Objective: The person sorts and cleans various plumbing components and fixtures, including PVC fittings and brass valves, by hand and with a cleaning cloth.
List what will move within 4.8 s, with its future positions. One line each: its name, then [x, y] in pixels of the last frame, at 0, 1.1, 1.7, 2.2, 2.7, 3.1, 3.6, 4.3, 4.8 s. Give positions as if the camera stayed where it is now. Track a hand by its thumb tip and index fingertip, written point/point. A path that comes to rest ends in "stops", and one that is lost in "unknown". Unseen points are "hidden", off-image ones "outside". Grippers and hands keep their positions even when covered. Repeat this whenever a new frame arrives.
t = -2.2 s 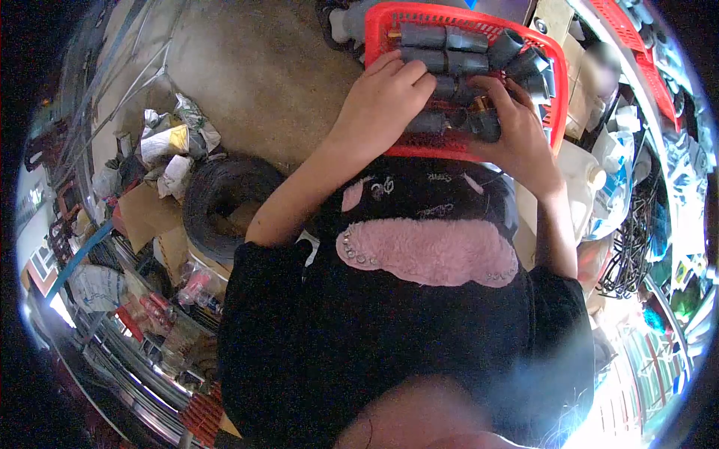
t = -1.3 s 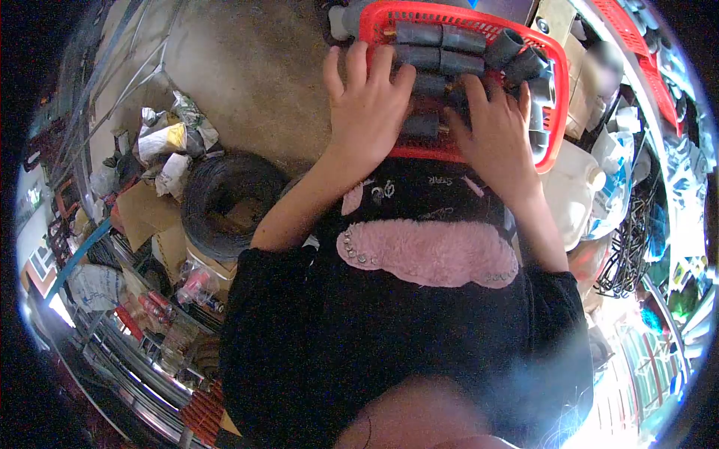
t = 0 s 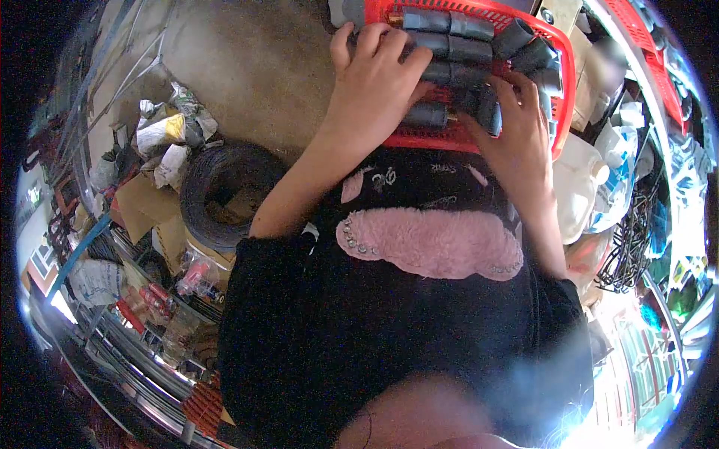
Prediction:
gray PVC adapter with brass thread: [427, 114] [424, 87] [369, 52] [415, 81] [434, 100] [467, 69] [435, 78] [437, 109] [443, 102]
gray PVC adapter with brass thread: [486, 112] [469, 114] [474, 113] [497, 95] [503, 104] [497, 106] [486, 123] [488, 130] [529, 131]
left hand: [425, 86]/[425, 59] [419, 84]/[424, 49] [347, 35]/[382, 22] [424, 79]/[426, 25] [449, 117]/[458, 72] [451, 126]/[451, 68] [435, 125]/[442, 76] [422, 124]/[431, 89] [409, 112]/[419, 87]
right hand: [474, 115]/[495, 80] [475, 116]/[484, 94] [478, 132]/[487, 99] [486, 116]/[498, 82] [496, 120]/[482, 89] [470, 113]/[453, 81] [451, 125]/[462, 70] [477, 130]/[468, 90] [467, 116]/[465, 88]

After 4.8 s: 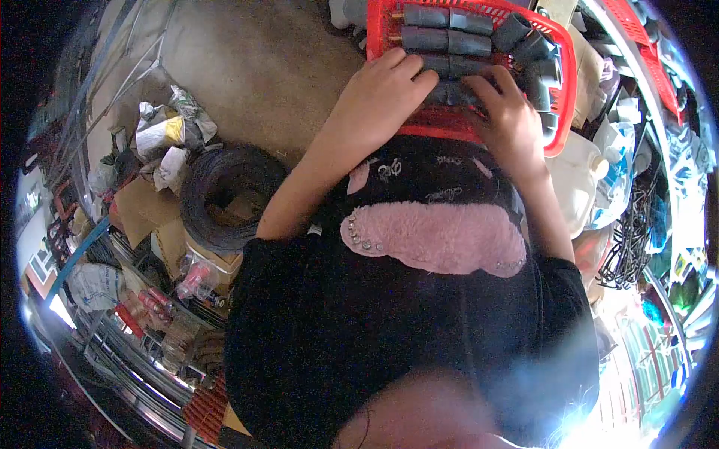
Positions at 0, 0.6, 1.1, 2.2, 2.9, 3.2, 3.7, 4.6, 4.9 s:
gray PVC adapter with brass thread: [449, 93] [461, 94] [471, 95] stops
gray PVC adapter with brass thread: [532, 121] [571, 124] [548, 146] [553, 136] [536, 111] [528, 108] [486, 121] [477, 117] [477, 117]
gray PVC adapter with brass thread: hidden [504, 90] [509, 95] [535, 53] [515, 73] [489, 35] [442, 101] [427, 112] [427, 112]
left hand: [415, 104]/[425, 79] [487, 98]/[486, 73] [517, 68]/[510, 47] [514, 28]/[522, 28] [517, 97]/[531, 42] [505, 43]/[497, 0] [438, 116]/[447, 78] [527, 43]/[536, 25] [535, 45]/[546, 36]
right hand: [472, 107]/[470, 80] [543, 115]/[566, 107] [528, 150]/[547, 122] [562, 126]/[564, 93] [528, 118]/[546, 80] [513, 114]/[540, 72] [475, 135]/[473, 90] [543, 77]/[566, 61] [572, 65]/[574, 55]

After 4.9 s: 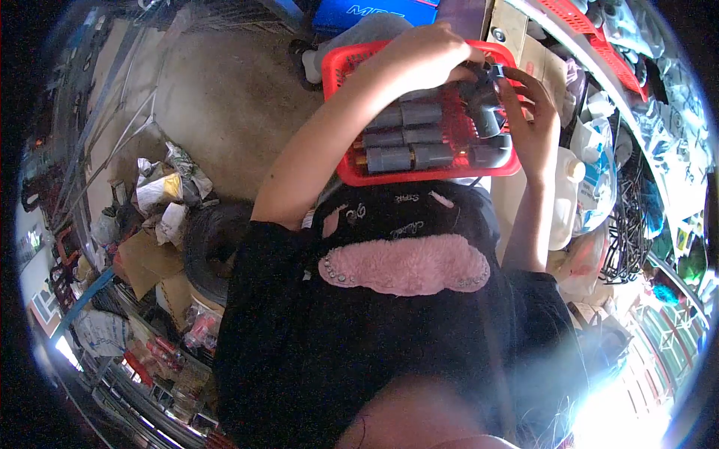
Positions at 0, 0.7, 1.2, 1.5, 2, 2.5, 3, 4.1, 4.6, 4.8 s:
gray PVC adapter with brass thread: hidden [440, 33] [368, 49] [388, 100] [378, 71] [372, 62] stops
gray PVC adapter with brass thread: [466, 74] [445, 66] [468, 90] [463, 100] [422, 68] [416, 61] hidden hidden [423, 56] [423, 56]
gray PVC adapter with brass thread: hidden hidden hidden hidden hidden hidden [473, 76] [479, 77] [368, 87] [374, 82]
gray PVC adapter with brass thread: hidden [493, 77] [493, 77] [493, 77] [493, 77] [494, 78] [494, 78] [529, 104] [413, 81] [417, 78]
left hand: [471, 75]/[480, 63] [406, 40]/[415, 38] [327, 45]/[346, 32] [403, 108]/[382, 53] [384, 86]/[378, 52] [378, 75]/[367, 45] [455, 78]/[457, 58] [459, 88]/[464, 57] [358, 102]/[352, 73] [366, 99]/[359, 66]
right hand: [505, 84]/[509, 73] [471, 96]/[490, 66] [449, 107]/[464, 72] [455, 122]/[462, 74] [421, 87]/[414, 55] [415, 69]/[413, 40] [495, 91]/[517, 77] [532, 117]/[538, 97] [431, 95]/[421, 58] [433, 94]/[431, 62]

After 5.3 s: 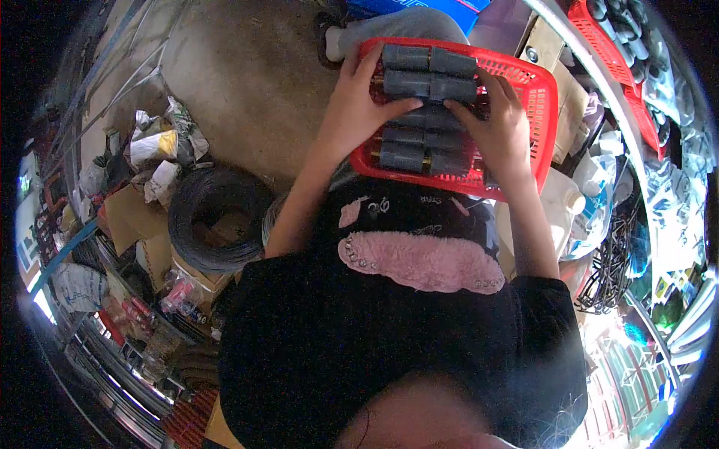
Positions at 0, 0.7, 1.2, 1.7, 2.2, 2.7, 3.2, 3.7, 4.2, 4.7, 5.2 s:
gray PVC adapter with brass thread: [406, 83] [417, 83] stops
gray PVC adapter with brass thread: [453, 90] [471, 94] stops
gray PVC adapter with brass thread: [518, 138] [518, 138] [514, 135] [524, 133] [566, 130] [570, 132] [575, 147] [550, 156] [477, 130] [473, 122] [473, 120]
gray PVC adapter with brass thread: hidden hidden hidden hidden hidden hidden [539, 185] [544, 163] [467, 138] [450, 124] [454, 120]
gray PVC elbow fitting: [500, 142] [500, 142] [500, 142] [521, 132] [538, 125] [535, 113] [537, 118] [537, 118] [537, 118] [537, 118] [530, 108]
left hand: [415, 106]/[383, 43] [422, 105]/[390, 47] [483, 152]/[484, 130] [500, 195]/[500, 162] [522, 147]/[512, 116] [510, 168]/[510, 152] [505, 184]/[513, 153] [497, 147]/[519, 122] [430, 136]/[444, 108] [425, 129]/[433, 95] [452, 131]/[473, 87]
right hand: [455, 103]/[479, 68] [524, 123]/[530, 105] [513, 136]/[523, 126] [528, 127]/[538, 120] [587, 138]/[593, 138] [591, 142]/[596, 140] [601, 167]/[595, 156] [573, 164]/[571, 149] [479, 155]/[484, 121] [490, 138]/[502, 103] [503, 139]/[514, 107]

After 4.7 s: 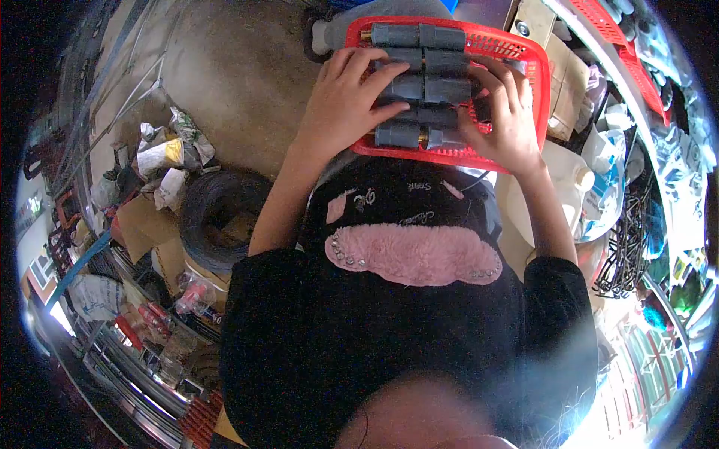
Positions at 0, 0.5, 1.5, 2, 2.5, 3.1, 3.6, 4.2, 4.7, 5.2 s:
red plastic basket: [445, 94] [445, 94] [445, 94] [445, 90] [450, 91] [432, 103] [408, 99] [403, 89] stops
gray PVC adapter with brass thread: [447, 90] [450, 89] [397, 89] stops
gray PVC adapter with brass thread: [402, 86] [411, 82] [392, 95] [404, 84] [355, 99] stops
gray PVC elbow fitting: [513, 70] [504, 63] [486, 50] [525, 33] [560, 56] [530, 51] [485, 46] [439, 109] [437, 149] [421, 141]
gray PVC elbow fitting: hidden hidden [504, 60] [543, 67] [581, 86] [551, 79] [524, 61] [472, 77] [417, 99] [406, 93]
left hand: [401, 105]/[403, 69] [432, 104]/[445, 56] [384, 109]/[375, 78] [387, 99]/[388, 63] [403, 100]/[359, 37] [376, 123]/[334, 71] [368, 128]/[331, 72] [369, 110]/[366, 78] [338, 125]/[324, 98] [339, 120]/[326, 97]
right hand: [471, 107]/[475, 66] [487, 107]/[493, 72] [479, 68]/[500, 48] [526, 63]/[550, 47] [590, 87]/[585, 75] [558, 86]/[550, 69] [528, 59]/[517, 43] [491, 64]/[450, 55] [400, 93]/[395, 87] [389, 86]/[393, 71]

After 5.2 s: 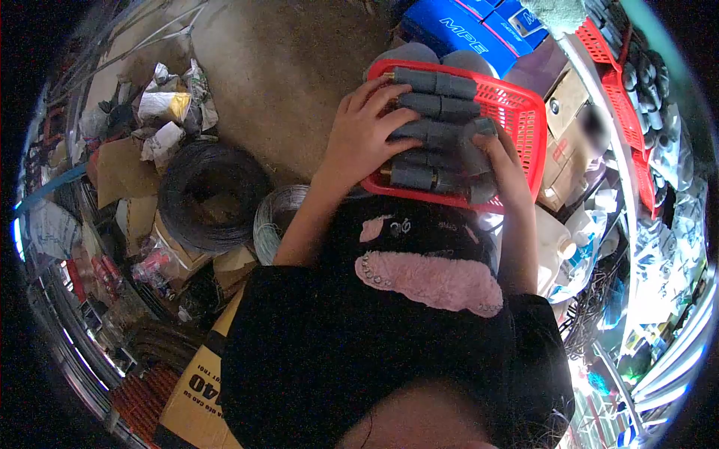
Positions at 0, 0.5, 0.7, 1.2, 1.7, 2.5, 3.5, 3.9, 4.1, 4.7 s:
gray PVC elbow fitting: [483, 189] [509, 181] [514, 181] [526, 175] [579, 35] hidden hidden hidden hidden hidden
gray PVC elbow fitting: [476, 141] [511, 130] [513, 124] [503, 104] [551, 15] hidden hidden hidden hidden hidden
pale green cleaning cloth: [558, 13] [558, 13] [558, 13] [558, 13] [558, 13] outside [559, 41] [595, 120] [619, 184] [635, 196]
left hand: [412, 142]/[411, 117] [442, 145]/[447, 114] [443, 144]/[450, 111] [507, 99]/[500, 88] outside/[556, 2] unknown
right hand: [477, 134]/[473, 118] [523, 126]/[508, 114] [529, 125]/[515, 116] [588, 113]/[542, 90] [619, 34]/[598, 21] outside [584, 41]/[580, 34] [619, 134]/[619, 129] [629, 202]/[632, 202] [634, 188]/[642, 205]

